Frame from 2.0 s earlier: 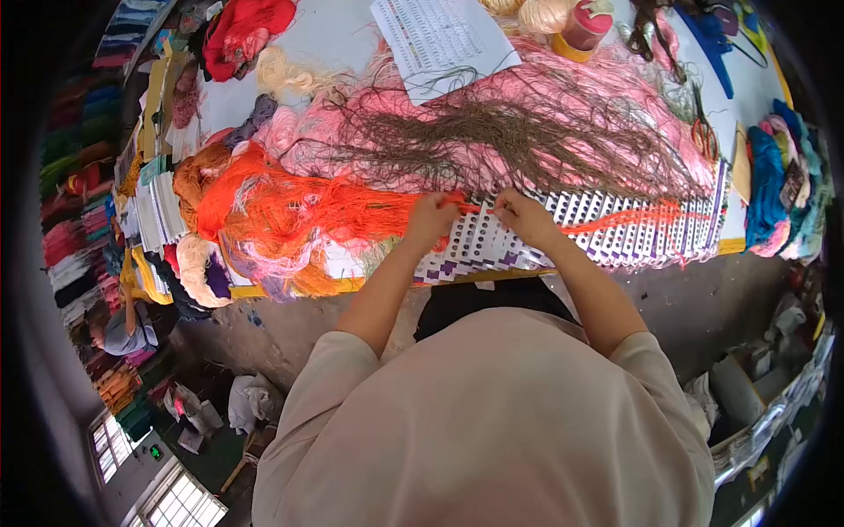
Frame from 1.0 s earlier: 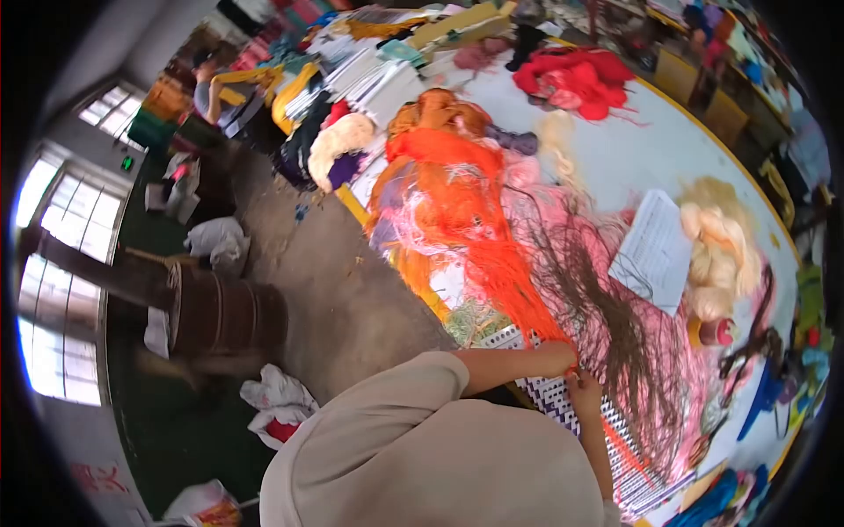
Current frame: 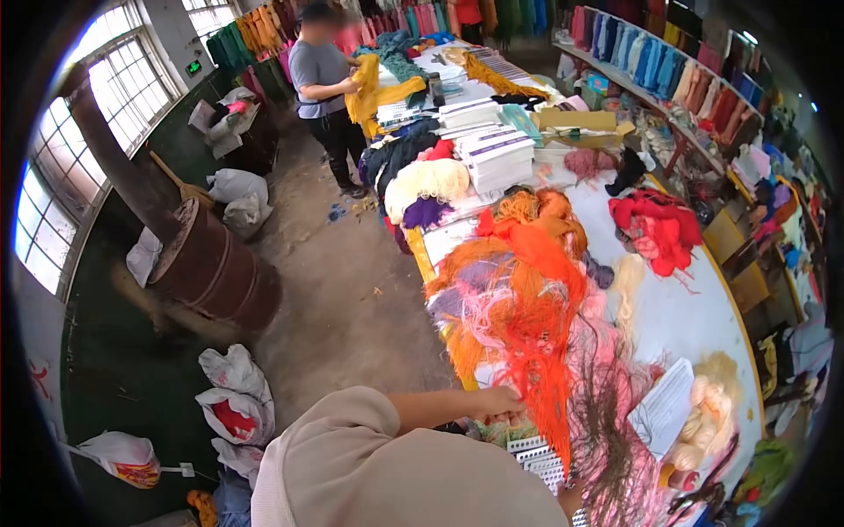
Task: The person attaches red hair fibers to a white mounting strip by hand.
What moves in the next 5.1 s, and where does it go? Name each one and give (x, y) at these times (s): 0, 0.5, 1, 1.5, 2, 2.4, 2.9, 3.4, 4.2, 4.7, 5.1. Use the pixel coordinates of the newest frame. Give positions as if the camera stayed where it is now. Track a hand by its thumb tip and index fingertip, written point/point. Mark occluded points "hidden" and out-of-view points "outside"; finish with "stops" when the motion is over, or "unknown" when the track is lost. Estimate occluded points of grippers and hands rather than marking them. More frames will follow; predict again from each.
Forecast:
thin orange-red fiber bunch: hidden hidden hidden (605, 391) (611, 396) (610, 393) (609, 392) (614, 401) (604, 410) (525, 300) (576, 411)
thin orange-red fiber bunch: hidden hidden hidden hidden hidden hidden hidden hidden (627, 422) outside outside
left hand: (525, 406)/(520, 418) (507, 381)/(505, 391) (555, 350)/(559, 361) (618, 372)/(631, 385) (627, 387)/(635, 399) (628, 375)/(635, 393) (625, 370)/(635, 389) (627, 390)/(636, 403) (622, 402)/(625, 413) (529, 240)/(529, 234) (596, 430)/(596, 435)
right hand: (560, 485)/(574, 483) (560, 482)/(576, 478) (567, 482)/(588, 479) (608, 400)/(611, 395) (616, 402)/(616, 399) (631, 407)/(627, 405) (631, 405)/(626, 404) (618, 407)/(618, 404) (618, 430)/(614, 430) outside outside

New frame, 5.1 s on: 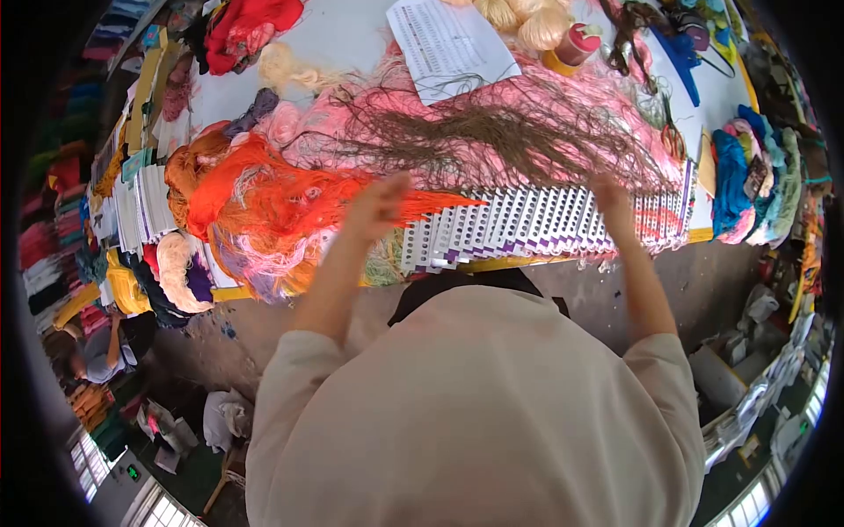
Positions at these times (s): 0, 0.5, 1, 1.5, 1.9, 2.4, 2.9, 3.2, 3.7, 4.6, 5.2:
thin orange-red fiber bunch: (350, 211) (421, 204) (430, 196) (415, 198) (435, 192) (363, 188) (454, 172) (505, 156) (679, 169) (619, 195) (602, 200)
thin orange-red fiber bunch: (653, 211) (614, 198) (616, 195) (616, 203) (606, 201) (448, 181) hidden hidden hidden hidden hidden
left hand: (393, 180)/(404, 177) (498, 204)/(493, 207) (501, 201)/(500, 206) (476, 190)/(473, 196) (505, 204)/(515, 201) (386, 163)/(387, 173) (419, 152)/(467, 142) (465, 148)/(504, 149) (485, 199)/(486, 203) (489, 195)/(490, 198) (512, 201)/(517, 202)
right hand: (595, 189)/(594, 180) (511, 199)/(512, 196) (511, 198)/(514, 199) (509, 202)/(508, 200) (506, 203)/(505, 202) (506, 208)/(511, 197) (488, 188)/(492, 167) (530, 170)/(532, 161) (645, 181)/(643, 173) (519, 202)/(522, 201) (515, 203)/(514, 197)

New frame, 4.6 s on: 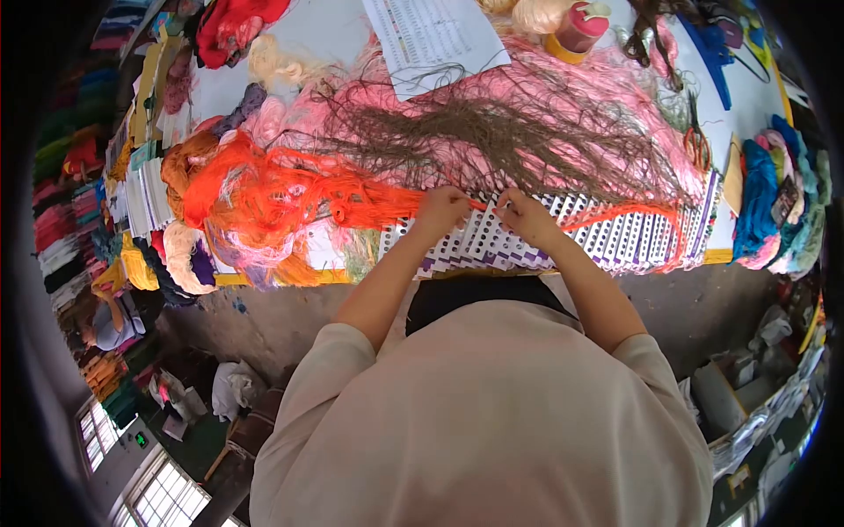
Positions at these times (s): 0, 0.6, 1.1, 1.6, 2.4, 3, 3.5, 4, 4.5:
thin orange-red fiber bunch: (620, 212) (597, 219) (429, 195) hidden hidden hidden hidden hidden hidden
left hand: (467, 202)/(470, 205) (488, 214)/(495, 215) (387, 178)/(386, 190) (116, 396)/(113, 393) (128, 434)/(113, 429) (176, 281)/(174, 266) (133, 259)/(136, 243) (169, 277)/(167, 267) (185, 208)/(195, 209)
right hand: (500, 213)/(504, 211) (496, 213)/(497, 205) (490, 216)/(499, 207) (489, 221)/(495, 203) (406, 178)/(406, 158) (338, 181)/(334, 160) (340, 175)/(334, 151) (381, 177)/(381, 147) (503, 277)/(518, 253)

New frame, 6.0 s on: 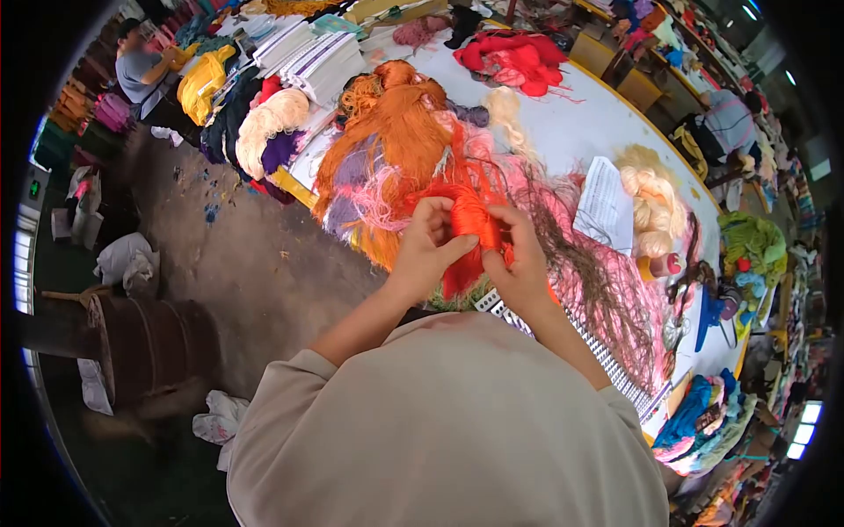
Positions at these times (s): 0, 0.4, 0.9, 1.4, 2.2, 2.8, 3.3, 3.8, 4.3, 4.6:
thick orange-red fiber skein: (471, 224) (477, 239) (501, 224) (533, 220) (565, 186) (618, 155) (658, 278) (641, 270) (626, 235) (620, 224)
left hand: (471, 237)/(451, 202) (477, 251)/(469, 210) (477, 198)/(493, 186) (530, 165)/(529, 152) (436, 212)/(451, 229) (665, 35)/(707, 55) (663, 244)/(662, 216) (639, 308)/(690, 262) (659, 253)/(666, 262) (653, 242)/(661, 255)
right hand: (496, 245)/(500, 211) (502, 249)/(498, 225) (541, 235)/(540, 210) (564, 238)/(566, 211) (670, 188)/(672, 201) (603, 287)/(609, 281) (637, 296)/(644, 286) (657, 294)/(661, 282) (665, 274)/(662, 270) (668, 265)/(664, 262)

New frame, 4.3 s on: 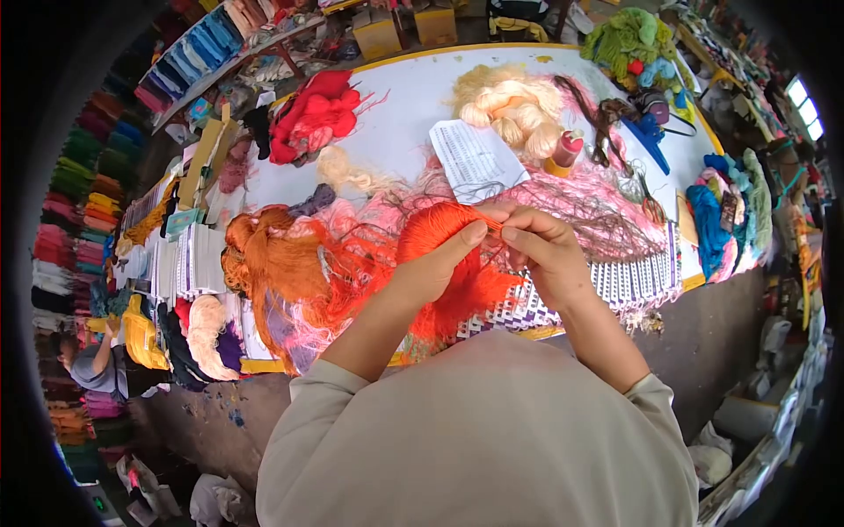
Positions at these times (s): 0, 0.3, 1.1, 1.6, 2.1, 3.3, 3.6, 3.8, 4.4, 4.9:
thick orange-red fiber skein: (439, 240) (431, 230) (446, 238) (444, 238) (448, 249) (448, 256) (464, 270) stops
thin orange-red fiber bunch: hidden hidden hidden hidden hidden (646, 264) (616, 260) stops
left hand: (479, 226)/(507, 214) (471, 216)/(499, 208) (448, 198)/(505, 200) (455, 201)/(505, 201) (469, 223)/(505, 216) (492, 253)/(500, 254) (536, 278)/(531, 287) (543, 271)/(542, 277) (524, 271)/(524, 274) (531, 267)/(528, 270)
right hand: (509, 233)/(504, 231) (509, 217)/(501, 219) (488, 230)/(487, 226) (501, 226)/(497, 225) (501, 239)/(497, 240) (607, 255)/(601, 255) (550, 271)/(551, 272) stops

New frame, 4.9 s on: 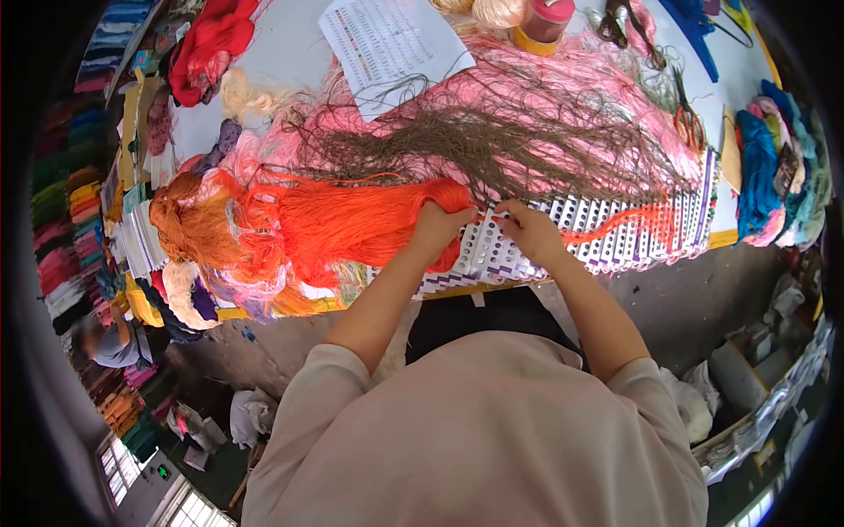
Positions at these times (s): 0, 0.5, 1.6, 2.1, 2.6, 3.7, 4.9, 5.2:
thick orange-red fiber skein: (369, 217) (368, 229) (244, 339) (212, 356) (217, 363) (288, 237) (401, 213) (396, 213)
thin orange-red fiber bunch: hidden hidden hidden hidden hidden (674, 236) (635, 232) (625, 214)
left hand: (473, 211)/(470, 213) (480, 236)/(475, 240) (214, 351)/(268, 285) (202, 349)/(226, 334) (194, 363)/(231, 340) (201, 231)/(210, 218) (491, 219)/(492, 222) (479, 206)/(480, 211)
right hand: (501, 223)/(502, 215) (494, 237)/(500, 216) (285, 335)/(280, 321) (240, 360)/(238, 357) (239, 371)/(242, 362) (794, 260)/(790, 255) (522, 218)/(524, 215) (522, 221)/(523, 215)

